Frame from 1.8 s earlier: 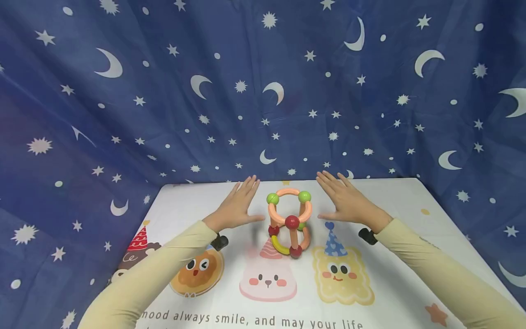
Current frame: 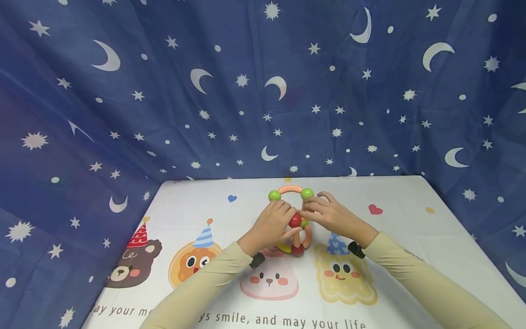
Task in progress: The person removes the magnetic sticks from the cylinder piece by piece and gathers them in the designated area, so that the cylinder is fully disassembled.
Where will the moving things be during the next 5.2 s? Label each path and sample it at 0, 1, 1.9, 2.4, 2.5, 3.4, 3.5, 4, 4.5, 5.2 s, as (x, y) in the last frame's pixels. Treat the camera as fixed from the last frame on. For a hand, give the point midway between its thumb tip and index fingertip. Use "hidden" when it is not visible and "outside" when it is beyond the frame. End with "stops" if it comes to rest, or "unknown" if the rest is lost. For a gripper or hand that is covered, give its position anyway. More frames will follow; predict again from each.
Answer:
curved peach magnetic stick: hidden (306, 215) (308, 218) (310, 217) (311, 217) (312, 225) (312, 226) (316, 220) (329, 213) (334, 202)
right hand: (305, 216) (308, 213) (310, 213) (317, 212) (318, 214) (320, 224) (320, 225) (324, 222) (336, 217) (341, 207)

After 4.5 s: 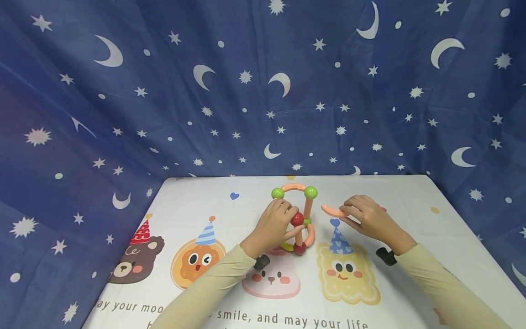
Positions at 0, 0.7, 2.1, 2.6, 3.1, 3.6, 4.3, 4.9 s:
curved peach magnetic stick: (333, 212) (337, 202) stops
right hand: (340, 216) (344, 206) (348, 210) (344, 213) (342, 207) (310, 216) (296, 220) (297, 220)

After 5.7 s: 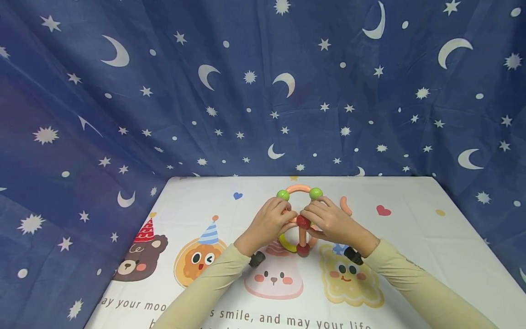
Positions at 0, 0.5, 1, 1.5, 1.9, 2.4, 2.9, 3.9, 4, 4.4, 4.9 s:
red magnetic ball: (303, 221) (303, 221) (303, 221) (312, 213) (329, 205) (335, 212) (325, 216) (322, 183) stops
right hand: (303, 221) (304, 222) (304, 222) (312, 214) (328, 205) (336, 214) (329, 217) (330, 197) (332, 199) (321, 212) (299, 219)

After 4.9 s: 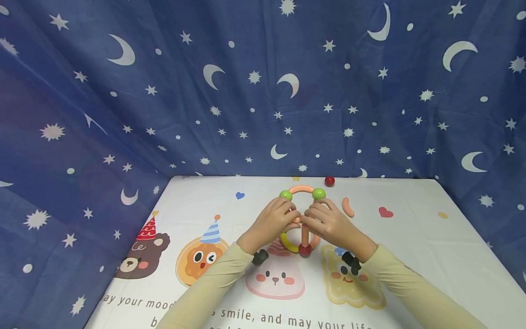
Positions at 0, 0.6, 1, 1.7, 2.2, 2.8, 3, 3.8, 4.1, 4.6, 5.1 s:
curved peach magnetic stick: (297, 219) (294, 217) (291, 215) (290, 213) (293, 211) stops
left hand: (297, 221) (296, 222) (287, 209) (286, 204) stops

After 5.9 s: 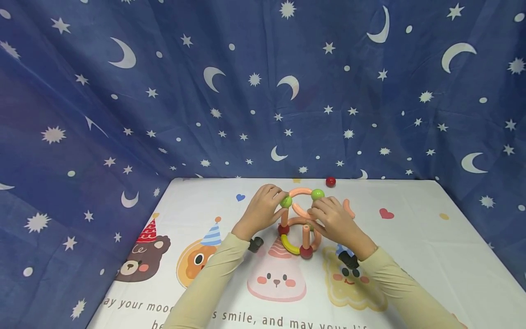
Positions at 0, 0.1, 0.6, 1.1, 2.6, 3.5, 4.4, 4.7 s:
curved peach magnetic stick: (300, 210) (301, 210) (323, 204) (350, 200) (359, 207) (359, 208) (358, 204) (358, 202)
right hand: (306, 217) (307, 216) (328, 209) (356, 205) (363, 210) (364, 215) (329, 195) (309, 197)

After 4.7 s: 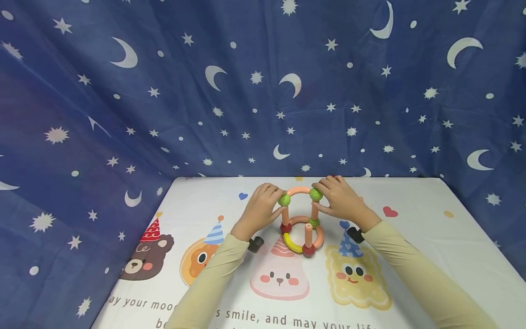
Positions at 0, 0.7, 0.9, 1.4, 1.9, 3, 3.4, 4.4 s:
green magnetic ball: (316, 194) (316, 194) (316, 194) (316, 193) (316, 194) (316, 196) (317, 193) (338, 201)
left hand: (284, 201) (291, 193) stops
right hand: (312, 196) (309, 195) (309, 195) (312, 195) (313, 196) (314, 197) (315, 193) (336, 202)

